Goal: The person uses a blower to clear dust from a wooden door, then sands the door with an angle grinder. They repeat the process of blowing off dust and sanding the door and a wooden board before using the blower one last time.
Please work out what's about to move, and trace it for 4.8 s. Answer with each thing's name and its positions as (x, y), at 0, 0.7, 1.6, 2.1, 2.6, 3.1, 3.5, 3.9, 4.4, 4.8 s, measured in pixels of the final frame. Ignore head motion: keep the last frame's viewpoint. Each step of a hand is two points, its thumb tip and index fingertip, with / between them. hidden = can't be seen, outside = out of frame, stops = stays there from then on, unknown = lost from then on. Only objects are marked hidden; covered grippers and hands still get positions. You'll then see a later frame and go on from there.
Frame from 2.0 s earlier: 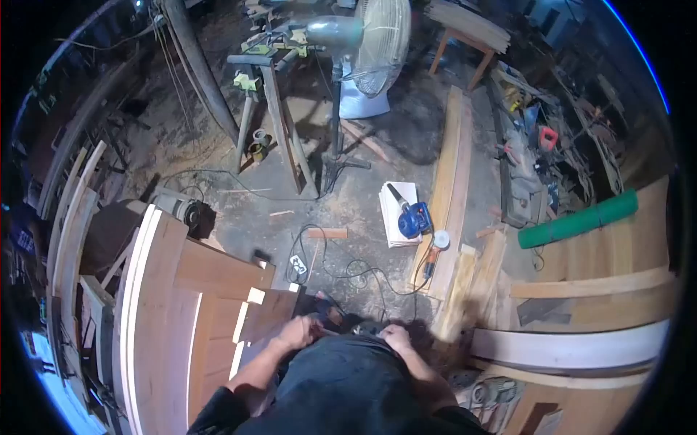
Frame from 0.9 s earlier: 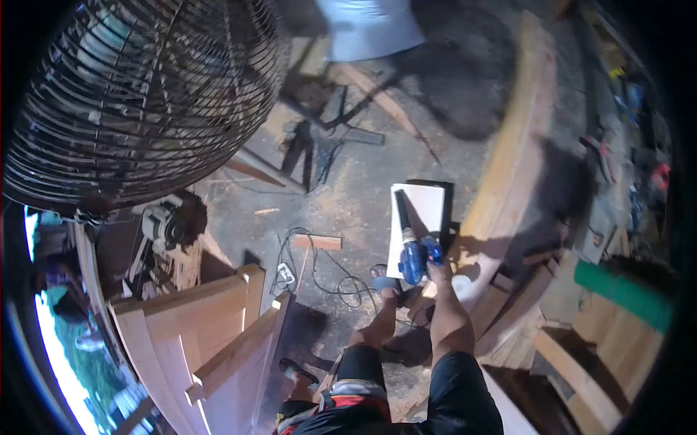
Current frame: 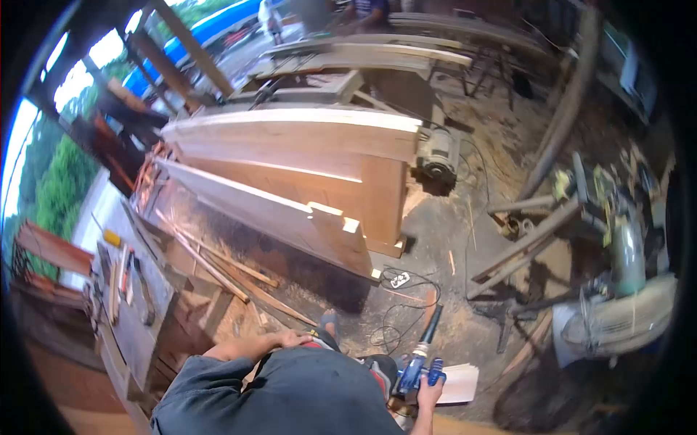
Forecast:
blue electric blower with black nozzle: (417, 370) (302, 279) (177, 177) (152, 157) (146, 154) (141, 155) (139, 150) (146, 144) (152, 150) (150, 155)
narrow wooden panel door: (278, 221) (278, 221) (278, 221) (278, 221) (167, 164) (169, 168) (173, 170) (171, 163) (184, 164) (193, 166)
left hand: (312, 339)/(309, 336) (249, 304)/(253, 303) (193, 276)/(196, 282) (176, 206)/(178, 212) (167, 160)/(169, 161) (160, 163)/(162, 163) (158, 163)/(161, 163) (165, 155)/(167, 156) (184, 161)/(186, 163) (192, 162)/(194, 164)
right hand: (424, 377)/(437, 376) (333, 279)/(349, 277) (206, 184)/(215, 183) (176, 167)/(186, 165) (164, 161)/(173, 158) (160, 165)/(169, 161) (154, 161)/(162, 158) (157, 158)/(163, 156) (157, 169)/(162, 166) (165, 189)/(171, 186)

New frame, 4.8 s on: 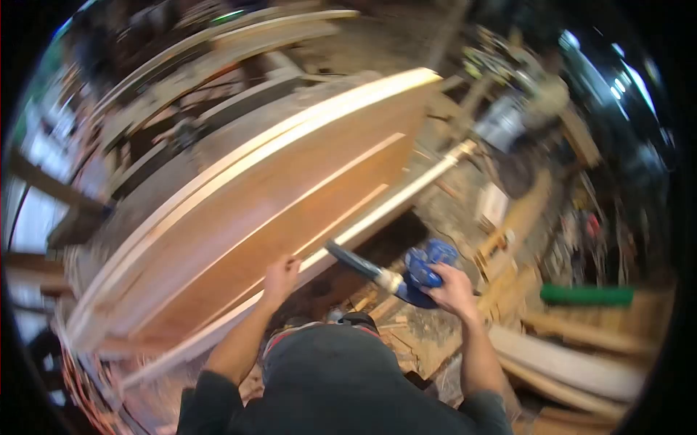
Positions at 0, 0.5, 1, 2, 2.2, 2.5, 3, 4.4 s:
blue electric blower with black nozzle: (416, 279) (423, 248) (449, 263) (521, 221) (524, 213) (537, 200) (542, 183) (497, 193)
narrow wooden panel door: (314, 263) (347, 220) stops
left hand: (301, 262)/(300, 265) (446, 263)/(442, 262) (447, 287)/(460, 282) (534, 218)/(531, 214) (535, 199)/(527, 197) (552, 202)/(552, 194) (545, 173)/(549, 169) (530, 195)/(521, 197)
right hand: (425, 290)/(431, 268) (426, 280)/(428, 268) (519, 298)/(515, 306) (527, 230)/(528, 226) (535, 220)/(535, 216) (546, 205)/(542, 200) (546, 192)/(542, 190) (507, 190)/(505, 196)

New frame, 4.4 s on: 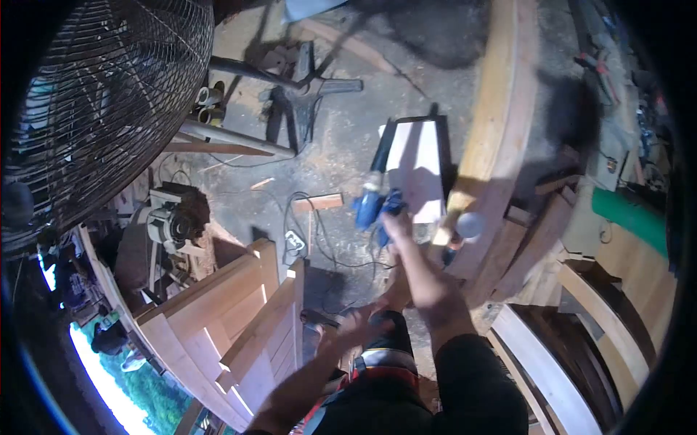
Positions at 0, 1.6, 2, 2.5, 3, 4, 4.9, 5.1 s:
blue electric blower with black nozzle: (376, 206) (410, 177) (410, 177) (410, 177) (410, 177) hidden hidden hidden
orange angle grinder with sanding disc: (457, 240) (469, 268) (457, 344) outside outside outside outside outside
left hand: (386, 329)/(383, 303) (403, 370)/(407, 343) (322, 395)/(323, 384) (310, 418)/(311, 413) (311, 422)/(310, 416) outside outside outside
right hand: (384, 210)/(397, 206) (464, 280)/(463, 273) (450, 357)/(455, 344) outside outside outside outside outside

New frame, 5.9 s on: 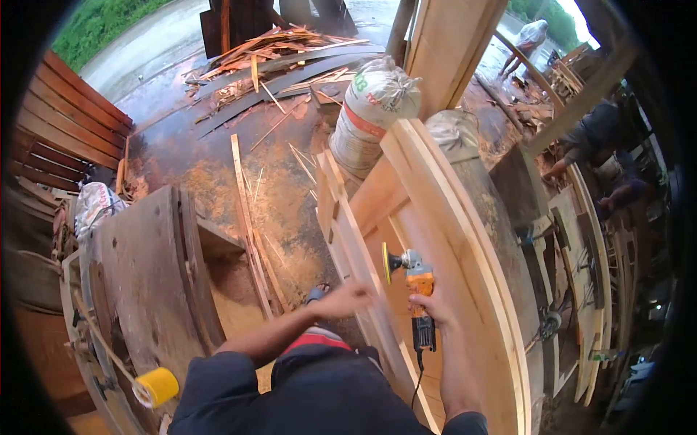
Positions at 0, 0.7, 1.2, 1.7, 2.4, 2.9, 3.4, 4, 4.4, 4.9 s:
orange angle grinder with sanding disc: (418, 288) (396, 222) (390, 213) (385, 215) (393, 232) (410, 262) (427, 304) (446, 361) (457, 401) (456, 374)
narrow wooden panel door: (368, 302) (351, 256) (344, 252) (344, 255) (345, 256) (356, 262) (376, 279) (389, 316) (394, 348) (410, 371)
left hand: (372, 300)/(374, 296) (334, 153)/(330, 152) (332, 151)/(328, 150) (331, 153)/(328, 152) (331, 151)/(328, 151) (333, 152)/(331, 153) (333, 153)/(333, 153) (328, 156)/(330, 152) (330, 154)/(324, 151) (398, 298)/(375, 279)
right hand: (412, 297)/(420, 277) (391, 231)/(393, 218) (385, 221)/(387, 211) (380, 223)/(382, 213) (389, 240)/(392, 225) (404, 271)/(411, 253) (422, 318)/(432, 296) (440, 375)/(454, 352) (450, 416)/(466, 397) (449, 388)/(458, 366)

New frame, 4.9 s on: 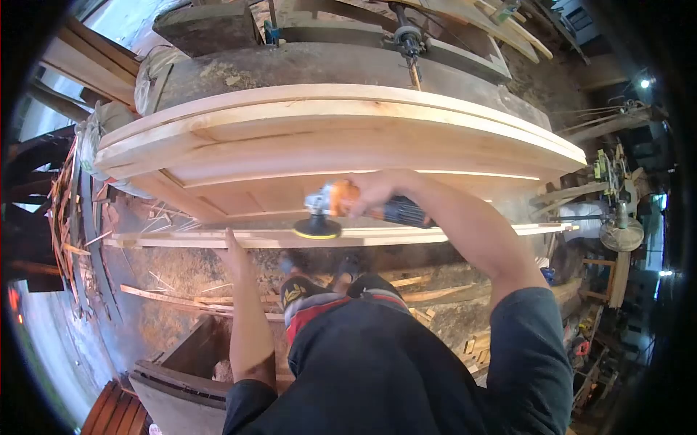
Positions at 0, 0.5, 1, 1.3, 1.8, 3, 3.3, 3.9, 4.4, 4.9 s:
orange angle grinder with sanding disc: (350, 200) (368, 208) (436, 208) (455, 208) (499, 212) (572, 219) (582, 219) (579, 221) (567, 222) (576, 232)
narrow wooden panel door: (338, 237) (353, 237) (391, 235) (396, 234) (392, 233) (428, 235) (433, 234) (428, 234) (419, 232) (419, 219)
left hand: (229, 228)/(211, 239) (240, 227)/(223, 244) (335, 230)/(303, 246) (337, 230)/(308, 236) (338, 227)/(313, 238) (437, 227)/(423, 229) (440, 227)/(430, 228) (436, 226)/(427, 226) (436, 225)/(425, 229) (432, 206)/(421, 207)
right hand: (356, 223)/(347, 189) (377, 227)/(363, 193) (449, 224)/(429, 205) (467, 224)/(450, 210) (511, 228)/(495, 208) (576, 227)/(570, 214) (584, 228)/(581, 220) (581, 231)/(578, 225) (569, 232)/(561, 229) (575, 237)/(572, 223)

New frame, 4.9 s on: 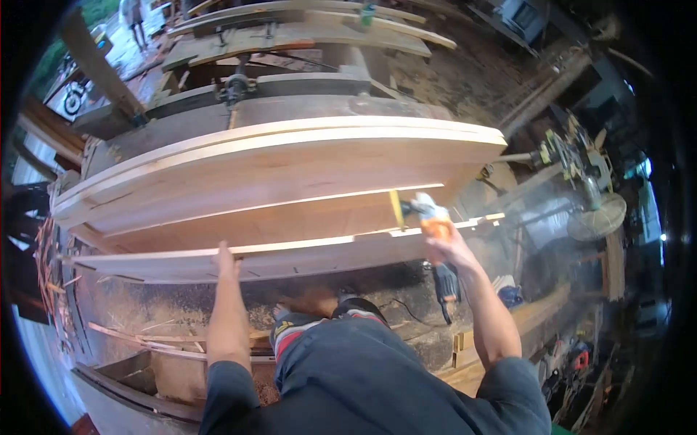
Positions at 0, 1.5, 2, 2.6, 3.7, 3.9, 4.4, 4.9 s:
orange angle grinder with sanding disc: (437, 234) (135, 251) (90, 259) (73, 250) (73, 247) (76, 248) (84, 249) (97, 249)
narrow wooden panel door: (289, 258) (187, 248) stops
left hand: (224, 238)/(227, 242) (118, 293)/(123, 294) (87, 285)/(90, 286) (72, 271)/(74, 267) (58, 229)/(58, 225) (58, 229)/(58, 225) (59, 229)/(60, 224) (62, 227)/(56, 218)
right hand: (427, 243)/(431, 223) (133, 262)/(138, 240) (91, 268)/(92, 247) (75, 258)/(74, 240) (74, 255)/(74, 238) (77, 256)/(78, 239) (84, 256)/(87, 241) (95, 257)/(101, 245)

